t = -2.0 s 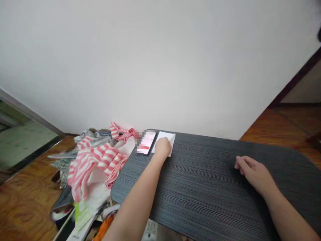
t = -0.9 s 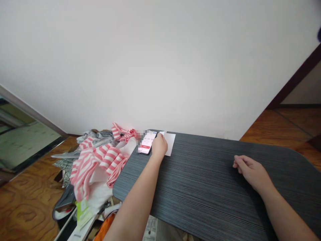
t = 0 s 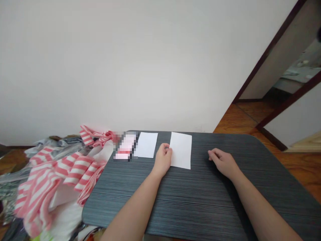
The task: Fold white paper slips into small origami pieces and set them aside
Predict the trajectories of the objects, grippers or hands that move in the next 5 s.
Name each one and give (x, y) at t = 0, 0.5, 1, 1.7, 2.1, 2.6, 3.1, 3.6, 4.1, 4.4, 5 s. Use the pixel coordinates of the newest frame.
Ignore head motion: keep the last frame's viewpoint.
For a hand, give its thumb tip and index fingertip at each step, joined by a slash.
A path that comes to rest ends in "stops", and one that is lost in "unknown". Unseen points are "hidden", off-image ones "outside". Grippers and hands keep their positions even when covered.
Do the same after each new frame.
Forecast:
white paper slip: (181, 150) (181, 150) (184, 152) (184, 157) (184, 155) (187, 152) stops
left hand: (172, 149)/(171, 149) (172, 149)/(170, 148) (176, 149)/(177, 146) (176, 151)/(175, 146) (176, 151)/(174, 145) (178, 151)/(178, 150) stops
right hand: (211, 154)/(212, 160) (192, 149)/(191, 151) (194, 151)/(191, 147) (196, 152)/(190, 151) (193, 152)/(190, 146) (195, 151)/(194, 143) (194, 152)/(194, 142) stops

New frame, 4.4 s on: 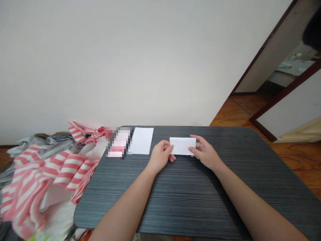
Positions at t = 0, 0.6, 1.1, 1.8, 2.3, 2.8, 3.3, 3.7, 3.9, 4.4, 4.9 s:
white paper slip: (183, 146) (183, 146) (182, 146) (188, 167) (189, 168) (190, 170) (190, 168) (189, 166) (187, 164) (186, 160) (185, 156)
left hand: (173, 146)/(173, 147) (173, 146)/(174, 146) (173, 145)/(175, 149) (179, 155)/(177, 163) (180, 157)/(177, 165) (180, 157)/(176, 166) (180, 156)/(179, 165) (179, 154)/(179, 162) (178, 153)/(178, 160) (177, 150)/(178, 157) (175, 148)/(176, 154)
right hand: (191, 149)/(191, 137) (190, 148)/(191, 137) (190, 148)/(190, 137) (185, 155)/(180, 148) (183, 155)/(184, 159) (184, 152)/(184, 159) (185, 153)/(185, 158) (187, 152)/(187, 159) (188, 153)/(188, 160) (190, 154)/(191, 161) (192, 152)/(191, 161)

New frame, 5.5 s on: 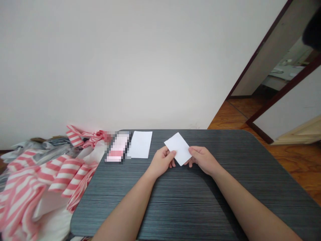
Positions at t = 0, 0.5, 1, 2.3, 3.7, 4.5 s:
white paper slip: (179, 149) (181, 155) (185, 161) (180, 156) stops
left hand: (175, 151)/(176, 152) (178, 156)/(179, 159) (180, 160)/(180, 165) (171, 149)/(175, 150) (176, 152)/(175, 149) (175, 154)/(176, 153)
right hand: (189, 149)/(185, 156) (188, 152)/(188, 160) (191, 147)/(189, 154) (188, 153)/(183, 152) (185, 155)/(182, 148) (187, 152)/(186, 157)

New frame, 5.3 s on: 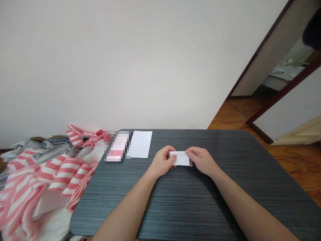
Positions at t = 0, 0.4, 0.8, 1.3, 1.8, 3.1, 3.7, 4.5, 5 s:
white paper slip: (180, 158) (180, 162) (180, 163) (179, 161) (179, 158) (181, 155) (175, 154) (179, 157) (178, 156)
left hand: (177, 155)/(177, 154) (180, 155)/(181, 158) (179, 155)/(181, 159) (176, 153)/(177, 157) (173, 150)/(175, 154) (176, 152)/(177, 154) (173, 149)/(174, 151) (178, 154)/(179, 155) (179, 156)/(178, 155)
right hand: (187, 152)/(187, 159) (184, 154)/(184, 162) (183, 155)/(184, 163) (185, 154)/(186, 162) (187, 152)/(187, 159) (188, 150)/(186, 159) (184, 157)/(180, 149) (185, 153)/(186, 155) (186, 155)/(183, 152)

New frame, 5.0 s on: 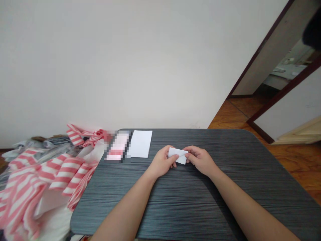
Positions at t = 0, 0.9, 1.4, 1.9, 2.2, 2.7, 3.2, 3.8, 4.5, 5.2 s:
left hand: (179, 156)/(178, 154) (178, 155)/(178, 157) (177, 155)/(177, 156) (177, 155)/(177, 156) (177, 155)/(177, 157) (181, 157)/(178, 154) (179, 156)/(177, 151) (178, 155)/(176, 150) (178, 155)/(175, 149) (175, 153)/(171, 143)
right hand: (186, 154)/(183, 152) (187, 153)/(186, 160) (186, 153)/(185, 160) (185, 154)/(184, 160) (184, 155)/(184, 160) (183, 156)/(184, 161) (185, 153)/(186, 159) (185, 153)/(186, 159) (184, 154)/(185, 161) (189, 152)/(183, 147)

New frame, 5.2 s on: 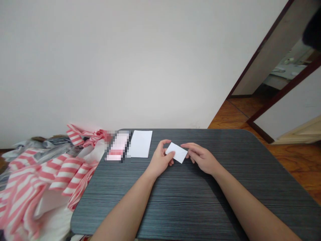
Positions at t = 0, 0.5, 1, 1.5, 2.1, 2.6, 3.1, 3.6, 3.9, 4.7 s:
white paper slip: (177, 153) (181, 150) (178, 153) (176, 156) (177, 155) (177, 155) (177, 155) (177, 155) (177, 156) (177, 160)
left hand: (175, 152)/(171, 143) (177, 152)/(180, 152) (177, 154)/(178, 155) (175, 152)/(176, 154) (178, 154)/(177, 154) (177, 153)/(176, 154) (178, 154)/(177, 154) (178, 155)/(178, 155) (179, 156)/(178, 156) (179, 156)/(180, 157)
right hand: (189, 152)/(183, 147) (190, 150)/(187, 153) (186, 153)/(184, 155) (187, 156)/(179, 153) (185, 156)/(180, 150) (186, 153)/(186, 162) (186, 153)/(186, 162) (184, 154)/(185, 162) (184, 155)/(185, 163) (183, 157)/(183, 165)

